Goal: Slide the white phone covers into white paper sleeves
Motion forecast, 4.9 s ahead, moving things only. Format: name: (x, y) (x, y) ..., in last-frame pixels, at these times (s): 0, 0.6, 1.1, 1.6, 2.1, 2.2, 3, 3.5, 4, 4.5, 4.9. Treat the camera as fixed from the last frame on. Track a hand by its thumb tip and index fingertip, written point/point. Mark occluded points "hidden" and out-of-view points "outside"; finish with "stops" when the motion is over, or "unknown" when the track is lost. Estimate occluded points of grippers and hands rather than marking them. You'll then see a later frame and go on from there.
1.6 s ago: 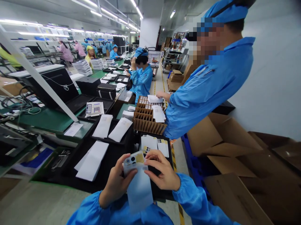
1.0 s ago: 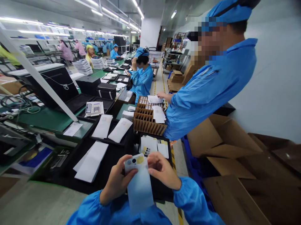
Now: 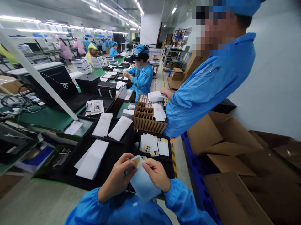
pale phone back cover: (144, 179) (141, 188) hidden hidden hidden hidden hidden hidden hidden hidden hidden
white paper sleeve: (145, 180) (141, 189) (120, 129) (118, 127) stops
pale phone back cover: hidden hidden (140, 167) (140, 167) (142, 168) (141, 168) (143, 169) (164, 158) (143, 170) (157, 149) (143, 142)
white paper sleeve: (94, 159) (94, 159) (94, 159) (97, 154) (97, 154) (98, 154) (108, 159) (110, 159) (125, 179) (123, 178) (126, 171)
left hand: (135, 168)/(136, 169) (133, 163)/(135, 165) (101, 156)/(100, 151) (99, 163)/(98, 156) (98, 162)/(96, 163) (100, 162)/(98, 162) (104, 166)/(106, 157) (104, 161)/(107, 157) (123, 170)/(126, 168) (126, 172)/(127, 174) (128, 172)/(127, 176)
right hand: (142, 164)/(140, 168) (140, 174)/(137, 172) (122, 128)/(125, 127) unknown

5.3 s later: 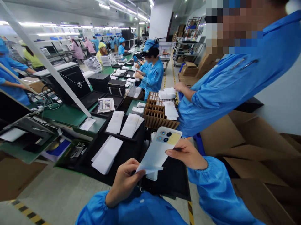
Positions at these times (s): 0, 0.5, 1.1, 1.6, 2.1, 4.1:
pale phone back cover: (158, 153) (155, 170) (158, 176) (157, 192) (124, 164) hidden
white paper sleeve: (148, 170) (143, 184) (147, 192) (147, 190) (131, 165) (130, 125)
white paper sleeve: (108, 154) (108, 154) (108, 154) (108, 154) (108, 154) (139, 161)
left hand: (145, 168)/(144, 177) (142, 176)/(152, 176) (142, 184)/(160, 171) (137, 183)/(156, 177) (124, 151)/(128, 149) (136, 159)/(136, 154)
right hand: (166, 152)/(159, 150) (157, 158)/(151, 157) (155, 150)/(151, 142) (154, 166)/(148, 163) (137, 160)/(137, 154) (163, 162)/(163, 167)

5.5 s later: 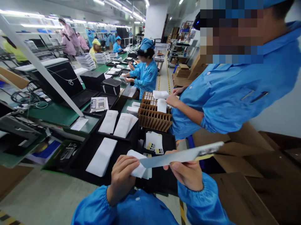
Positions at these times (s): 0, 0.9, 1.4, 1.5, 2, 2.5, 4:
pale phone back cover: (181, 156) (152, 158) (143, 169) (142, 168) (142, 167) (144, 171) (144, 166)
white paper sleeve: (137, 164) (137, 177) (138, 187) (134, 189) (135, 189) (140, 186) (140, 178)
left hand: (136, 165)/(142, 166) (143, 168)/(140, 178) (139, 169)/(144, 172) (133, 178)/(151, 171) (129, 180)/(154, 166) (136, 175)/(147, 159) (135, 160)/(139, 159)
right hand: (173, 162)/(169, 159) (158, 159)/(152, 155) (153, 150)/(149, 138) (152, 150)/(148, 138) (149, 152)/(145, 140) (148, 151)/(144, 142) (148, 152)/(145, 143)

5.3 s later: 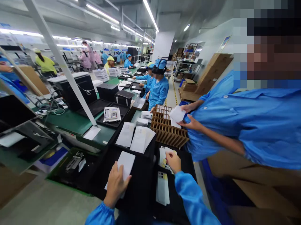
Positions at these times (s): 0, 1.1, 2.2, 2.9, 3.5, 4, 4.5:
pale phone back cover: (163, 187) hidden (199, 194) (242, 183) (216, 169) (224, 175) (207, 181)
white paper sleeve: (122, 171) (145, 184) (148, 180) (173, 196) (180, 197) (181, 207) (177, 209)
left hand: (128, 174)/(123, 167) (147, 198)/(147, 201) (150, 184)/(147, 185) (174, 195)/(171, 197) (181, 197)/(178, 201) (181, 190)/(180, 205) (182, 188)/(179, 203)

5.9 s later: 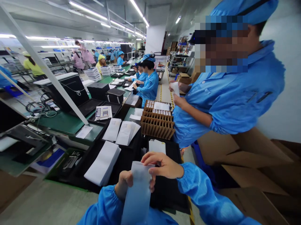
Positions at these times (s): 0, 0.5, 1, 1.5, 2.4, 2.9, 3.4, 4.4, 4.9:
pale phone back cover: (138, 193) (143, 181) hidden hidden hidden hidden hidden hidden hidden
white paper sleeve: (137, 194) (143, 181) (127, 136) (123, 133) stops
pale phone back cover: (149, 175) (149, 175) (149, 175) (149, 175) (161, 170) (159, 176) (140, 190) (147, 179) (151, 172)
white paper sleeve: (102, 162) (102, 162) (102, 162) (102, 162) (107, 161) (107, 163) (136, 176) (127, 171) (128, 171)
left hand: (132, 185)/(152, 178) (138, 160)/(139, 161) (114, 183)/(117, 183) unknown
right hand: (148, 173)/(143, 169) (149, 181)/(145, 175) (127, 137)/(129, 138) (153, 171)/(155, 176) (162, 168)/(163, 170) (163, 175)/(158, 171) (139, 199)/(134, 200) (144, 188)/(137, 168) (141, 170)/(137, 169)

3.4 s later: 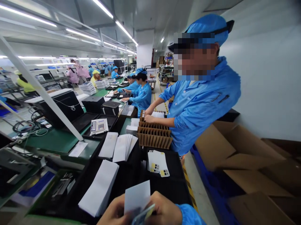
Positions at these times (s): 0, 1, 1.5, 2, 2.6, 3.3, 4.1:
pale phone back cover: (142, 217) (149, 201) (154, 191) (152, 205) (156, 216) (162, 203) (157, 186)
white paper sleeve: (137, 199) (127, 193) (128, 193) (129, 193) (134, 197) (127, 203) (134, 207)
left hand: (135, 212)/(140, 207) (132, 200)/(135, 193) unknown
right hand: outside (147, 213)/(137, 189) (142, 190)/(137, 189) (148, 214)/(146, 205) (157, 216)/(153, 215) (163, 194)/(161, 196) (162, 184)/(156, 178)

